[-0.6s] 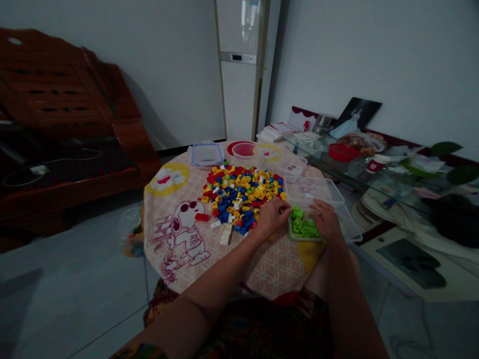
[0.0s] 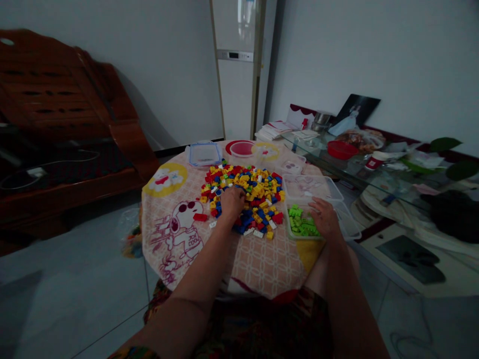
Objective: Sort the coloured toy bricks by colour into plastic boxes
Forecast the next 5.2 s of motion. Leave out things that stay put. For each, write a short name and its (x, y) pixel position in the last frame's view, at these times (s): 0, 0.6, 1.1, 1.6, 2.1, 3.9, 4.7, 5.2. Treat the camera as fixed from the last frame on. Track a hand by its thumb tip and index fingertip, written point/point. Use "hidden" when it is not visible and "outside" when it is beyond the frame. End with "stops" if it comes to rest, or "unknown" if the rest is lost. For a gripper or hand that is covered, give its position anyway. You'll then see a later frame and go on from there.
left hand: (241, 197)/(244, 197) (248, 193)/(252, 188) (248, 193)/(250, 193) (248, 190)/(252, 187) (291, 209)/(298, 199) (232, 231)/(222, 209) (248, 225)/(249, 210) (268, 234)/(277, 227)

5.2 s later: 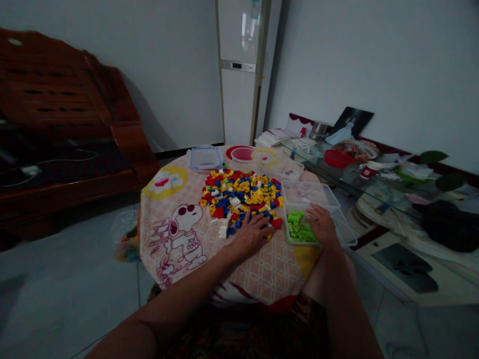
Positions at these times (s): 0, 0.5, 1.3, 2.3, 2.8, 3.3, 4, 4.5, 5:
yellow toy brick: hidden hidden hidden hidden hidden (260, 184) (287, 187) stops
left hand: (266, 239)/(275, 231) (263, 224)/(270, 216) (257, 200)/(262, 195) (282, 194)/(288, 188) (254, 193)/(260, 193) (255, 193)/(258, 193) (276, 191)/(281, 186) (241, 181)/(242, 181) (244, 182)/(244, 183)
right hand: (308, 215)/(303, 213) (308, 215)/(304, 213) (308, 215)/(304, 213) (308, 215)/(304, 213) (309, 217)/(304, 214) (306, 199)/(303, 203) (305, 200)/(301, 204) (304, 203)/(301, 206) unknown

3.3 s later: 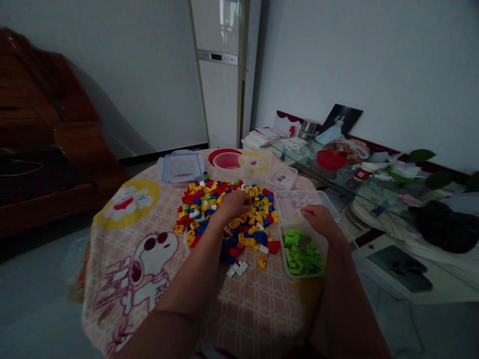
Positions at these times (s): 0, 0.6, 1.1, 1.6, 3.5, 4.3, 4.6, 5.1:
yellow toy brick: (251, 204) (284, 207) stops
yellow toy brick: hidden hidden hidden (232, 199) (295, 215) stops
yellow toy brick: hidden hidden hidden hidden (234, 207) (281, 208) hidden hidden
left hand: (245, 208)/(249, 209) (270, 205)/(275, 199) (227, 196)/(229, 195) (231, 197)/(232, 197) (227, 205)/(230, 205) (279, 214)/(283, 204) (270, 206)/(276, 197) (236, 208)/(235, 206)

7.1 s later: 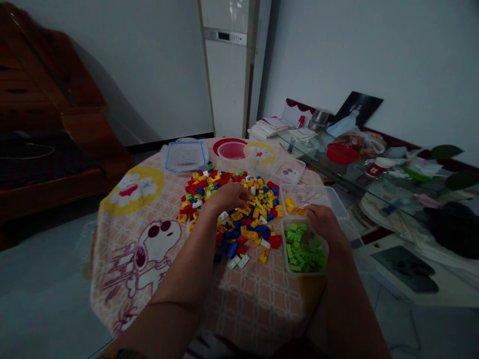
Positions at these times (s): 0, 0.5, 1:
yellow toy brick: hidden (251, 203) (266, 192)
left hand: (243, 206)/(246, 203) (245, 209)/(245, 207) (266, 193)/(264, 194)

